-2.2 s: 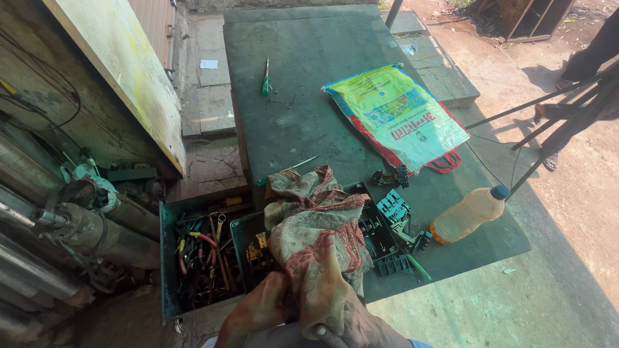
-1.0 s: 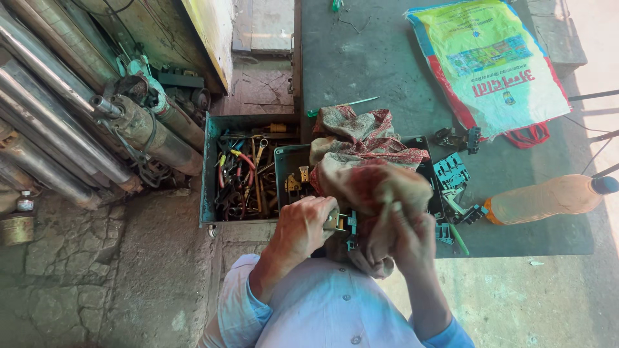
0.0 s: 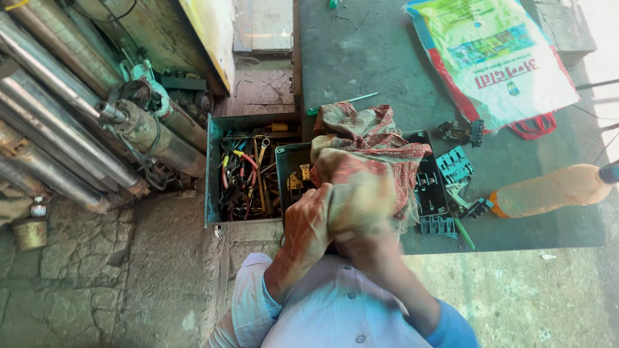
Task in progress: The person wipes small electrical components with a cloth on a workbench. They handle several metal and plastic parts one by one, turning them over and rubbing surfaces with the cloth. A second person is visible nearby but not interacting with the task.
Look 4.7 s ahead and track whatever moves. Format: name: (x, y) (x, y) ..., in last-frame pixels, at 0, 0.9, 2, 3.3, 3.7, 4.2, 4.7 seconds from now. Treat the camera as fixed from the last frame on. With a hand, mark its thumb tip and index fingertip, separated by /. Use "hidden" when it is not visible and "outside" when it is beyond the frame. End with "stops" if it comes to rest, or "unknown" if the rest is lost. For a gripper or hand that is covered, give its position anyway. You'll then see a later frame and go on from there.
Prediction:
beige and red patterned cloth: (364, 169) (363, 167) (372, 166) (372, 161) (387, 159) (380, 170) (380, 173)
black and brass contact carrier: (332, 214) (327, 216) (323, 219) (317, 216) (309, 210) (312, 213) (328, 222)
left hand: (328, 204)/(327, 193) (341, 222)/(325, 201) (332, 222)/(328, 205) (336, 219)/(317, 213) (330, 217)/(314, 206) (330, 219)/(323, 202) (347, 229)/(341, 214)
right hand: (353, 231)/(350, 227) (354, 225)/(356, 224) (345, 230)/(342, 225) (364, 216)/(361, 206) (366, 216)/(369, 214) (374, 221)/(373, 193) (373, 230)/(364, 220)

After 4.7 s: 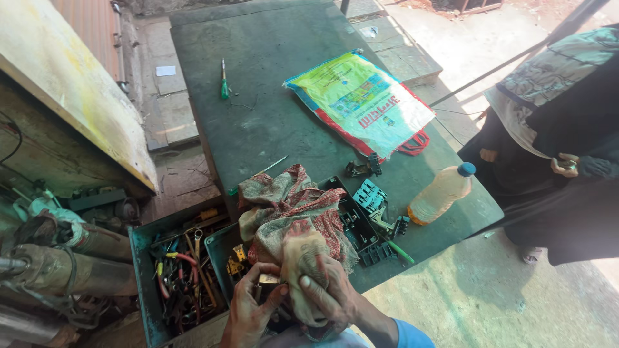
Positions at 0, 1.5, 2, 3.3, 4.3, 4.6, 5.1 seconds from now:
beige and red patterned cloth: (295, 227) (291, 233) (292, 236) (293, 234) (294, 232) (295, 240) (304, 243)
black and brass contact carrier: (270, 288) (266, 268) (270, 277) (273, 285) (277, 296) (278, 288) (274, 280)
left hand: (288, 288)/(282, 274) (248, 265)/(261, 258) (252, 265)/(267, 267) (257, 271)/(272, 280) (264, 273)/(280, 277) (258, 279)/(273, 285) (252, 278)/(273, 280)
right hand: (304, 282)/(296, 275) (298, 266)/(294, 238) (303, 240)/(296, 224) (309, 272)/(295, 249) (317, 273)/(309, 247) (326, 282)/(316, 250) (339, 257)/(324, 238)

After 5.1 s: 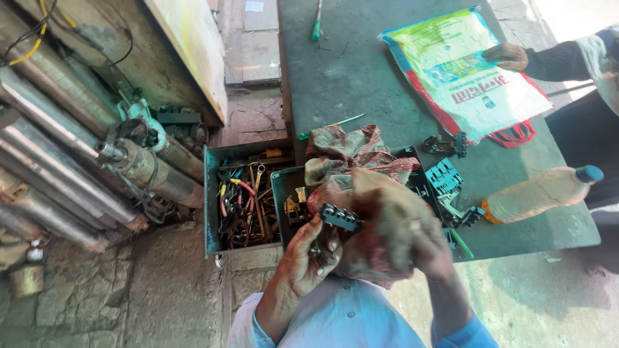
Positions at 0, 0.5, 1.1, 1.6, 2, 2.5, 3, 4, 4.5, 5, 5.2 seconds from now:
beige and red patterned cloth: (368, 201) (354, 190) (352, 192) (356, 188) (355, 190) (351, 185) (358, 195) (354, 190) (358, 185) (350, 189) (367, 206)
black and brass contact carrier: (333, 227) (328, 250) (326, 230) (338, 223) (333, 223) (332, 218) (333, 208) (332, 207) (335, 210) (313, 215) (323, 207)
left hand: (313, 220)/(331, 227) (323, 221)/(336, 234) (309, 218)/(326, 225) (324, 215)/(333, 208) (324, 216)/(330, 212) (326, 216)/(324, 207) (326, 217)/(328, 207) (323, 217)/(323, 208) (327, 222)/(325, 209) (326, 221)/(314, 204) (325, 220)/(314, 207)
right hand: (402, 223)/(389, 201) (367, 243)/(366, 218) (382, 238)/(374, 216) (369, 252)/(351, 227) (364, 241)/(366, 234) (362, 245)/(352, 225) (372, 252)/(360, 227) (349, 270)/(347, 245) (361, 278)/(346, 255) (361, 234)/(362, 207) (398, 237)/(393, 224)

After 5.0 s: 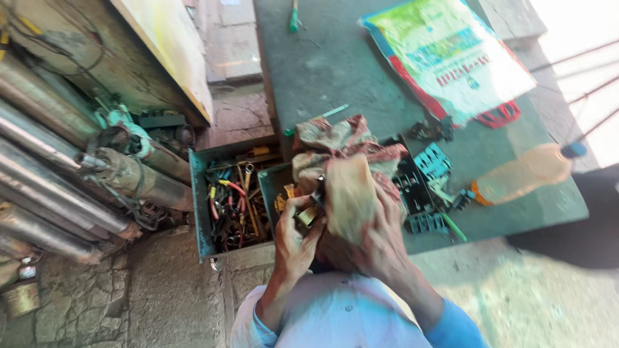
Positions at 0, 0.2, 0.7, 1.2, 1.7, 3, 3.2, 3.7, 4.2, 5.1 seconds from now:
beige and red patterned cloth: (348, 184) (365, 200) (371, 202) (345, 194) (376, 184) (391, 182) (381, 179) (365, 178) (356, 182) (354, 179)
black and brass contact carrier: (311, 211) (321, 202) (327, 216) (300, 240) hidden (325, 247) (324, 248) (330, 253) (341, 255) (325, 235)
left hand: (324, 217)/(311, 200) (323, 216)/(312, 203) (328, 228)/(314, 213) (318, 245)/(317, 225) (323, 233)/(324, 211) (325, 242)/(330, 222) (322, 243)/(328, 223) (324, 254)/(328, 235) (345, 261)/(335, 236) (347, 244)/(331, 217)
right hand: (360, 229)/(360, 202) (398, 231)/(393, 218) (401, 234)/(398, 210) (340, 268)/(329, 236) (365, 272)/(356, 244) (381, 232)/(368, 223) (374, 242)/(371, 244) (368, 245)/(373, 232) (361, 252)/(368, 244) (351, 243)/(354, 239)

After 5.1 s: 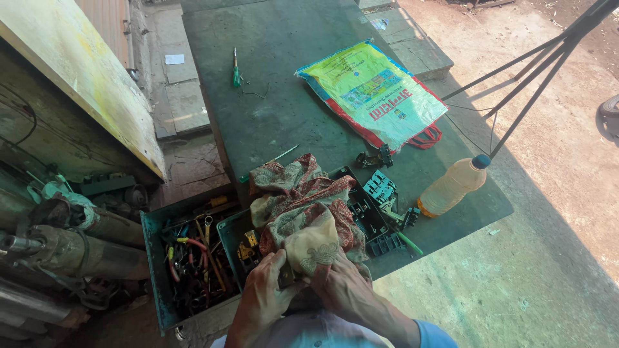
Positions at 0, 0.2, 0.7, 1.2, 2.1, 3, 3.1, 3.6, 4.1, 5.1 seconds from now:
beige and red patterned cloth: (308, 217) (305, 218) (305, 222) (306, 222) (304, 220) (296, 225) (301, 224) (303, 220) (310, 230) (312, 228)
black and brass contact carrier: (288, 277) (287, 275) (291, 274) (295, 272) (274, 256) (263, 256) (268, 254) (285, 259) (290, 264) (278, 250)
left hand: (310, 282)/(292, 258) (303, 282)/(282, 261) (301, 287)/(286, 253) (309, 279)/(290, 259) (286, 262)/(268, 251) (273, 258)/(266, 245) (271, 259)/(265, 246) (286, 263)/(291, 250) (280, 266)/(290, 258) (262, 245)/(281, 250)
right hand: (314, 280)/(317, 276) (325, 279)/(332, 283) (313, 289)/(309, 278) (325, 251)/(318, 250) (321, 263)/(315, 258) (301, 261)/(298, 248) (325, 246)/(317, 235) (328, 255)/(313, 231) (337, 224)/(329, 221) (337, 245)/(329, 232)

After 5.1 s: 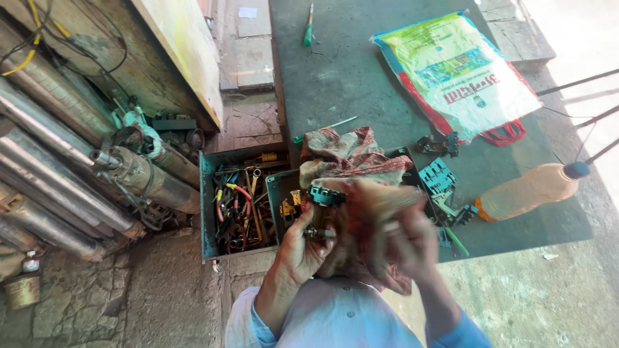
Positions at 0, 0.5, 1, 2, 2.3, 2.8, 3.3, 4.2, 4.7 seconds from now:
black and brass contact carrier: (323, 213) (319, 213) (335, 223) (341, 208) (337, 191) (330, 183) (339, 189) (336, 184) (338, 182)
left hand: (308, 205)/(326, 213) (305, 204)/(330, 216) (325, 211)/(349, 231) (333, 215)/(342, 205) (332, 214)/(342, 202) (315, 201)/(324, 184) (344, 209)/(336, 192) (327, 201)/(331, 191) (330, 200)/(334, 181)
right hand: (386, 220)/(379, 206) (369, 220)/(368, 207) (360, 203)/(351, 189) (408, 195)/(406, 188) (340, 245)/(344, 217) (335, 243)/(335, 224) (387, 215)/(378, 191) (348, 229)/(354, 212) (388, 205)/(372, 184)

